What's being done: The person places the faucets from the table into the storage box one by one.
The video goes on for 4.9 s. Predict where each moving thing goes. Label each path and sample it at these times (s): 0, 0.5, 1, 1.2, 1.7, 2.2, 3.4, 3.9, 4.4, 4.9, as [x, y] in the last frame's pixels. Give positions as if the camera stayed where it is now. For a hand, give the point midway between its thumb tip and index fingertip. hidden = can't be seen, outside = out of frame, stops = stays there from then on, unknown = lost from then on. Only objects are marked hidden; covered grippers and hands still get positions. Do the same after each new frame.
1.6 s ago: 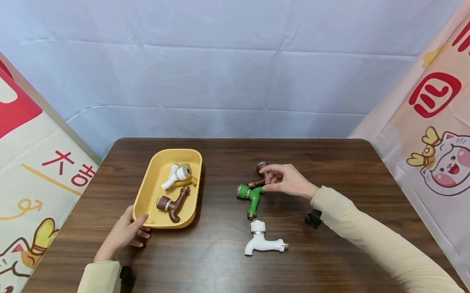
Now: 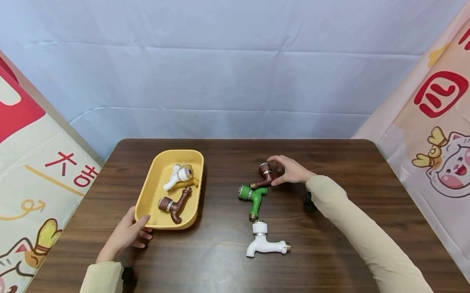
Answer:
brown faucet with brass tip: [267, 177] [267, 177] [268, 176] [268, 176] [268, 176] [269, 175] [270, 169] [266, 167] [255, 166] [243, 162]
right hand: [274, 172] [271, 171] [270, 174] [270, 174] [270, 173] [272, 171] [274, 165] [270, 162] [260, 160] [248, 158]

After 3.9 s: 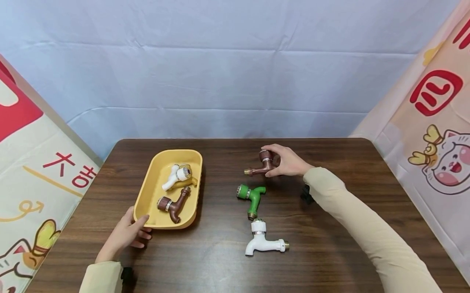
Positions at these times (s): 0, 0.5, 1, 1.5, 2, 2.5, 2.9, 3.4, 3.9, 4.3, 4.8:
brown faucet with brass tip: [264, 165] [255, 163] [244, 161] [235, 160] [227, 159] [221, 158] [216, 156] [210, 155] [201, 156] [196, 157] [188, 157]
right hand: [268, 161] [259, 159] [247, 157] [238, 156] [231, 155] [224, 154] [219, 152] [213, 150] [206, 151] [201, 152] [194, 153]

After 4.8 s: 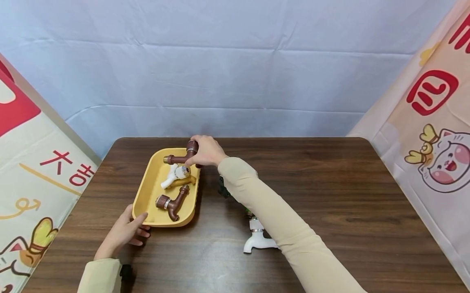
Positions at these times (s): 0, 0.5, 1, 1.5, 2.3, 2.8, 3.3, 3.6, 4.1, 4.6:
brown faucet with brass tip: [187, 155] [179, 163] [179, 177] [177, 190] stops
right hand: [193, 151] [186, 159] [187, 160] [193, 157] [199, 161] [202, 164] [205, 170] [209, 171] [216, 174] [223, 182]

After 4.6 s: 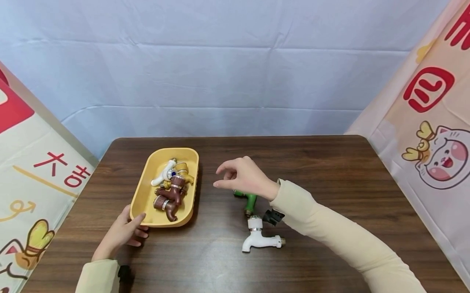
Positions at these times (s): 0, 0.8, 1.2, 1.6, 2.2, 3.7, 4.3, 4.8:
right hand: [221, 181] [234, 192] [243, 199] [252, 206] [267, 214] [275, 240] [280, 243] [283, 245]

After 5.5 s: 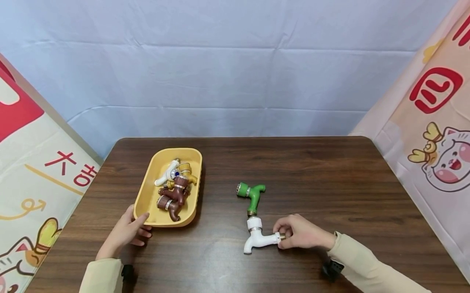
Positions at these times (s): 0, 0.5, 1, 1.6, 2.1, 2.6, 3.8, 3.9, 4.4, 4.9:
large white faucet with brass tip: [258, 238] [257, 238] [254, 234] [250, 223] [246, 209] [242, 204] [223, 189] [220, 188] [208, 185] [196, 187]
right hand: [282, 242] [278, 240] [276, 235] [272, 225] [270, 212] [265, 206] [245, 191] [243, 190] [230, 188] [218, 189]

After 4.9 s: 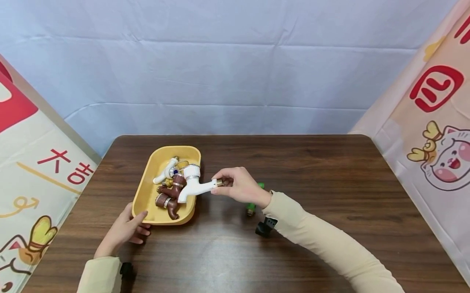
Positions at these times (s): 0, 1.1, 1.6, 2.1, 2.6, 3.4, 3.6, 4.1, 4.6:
large white faucet with brass tip: [195, 186] [178, 184] [173, 184] [167, 186] [162, 192] [160, 195] stops
right hand: [217, 188] [199, 185] [192, 184] [186, 186] [180, 192] [175, 197] [174, 197] [172, 193] [180, 192]

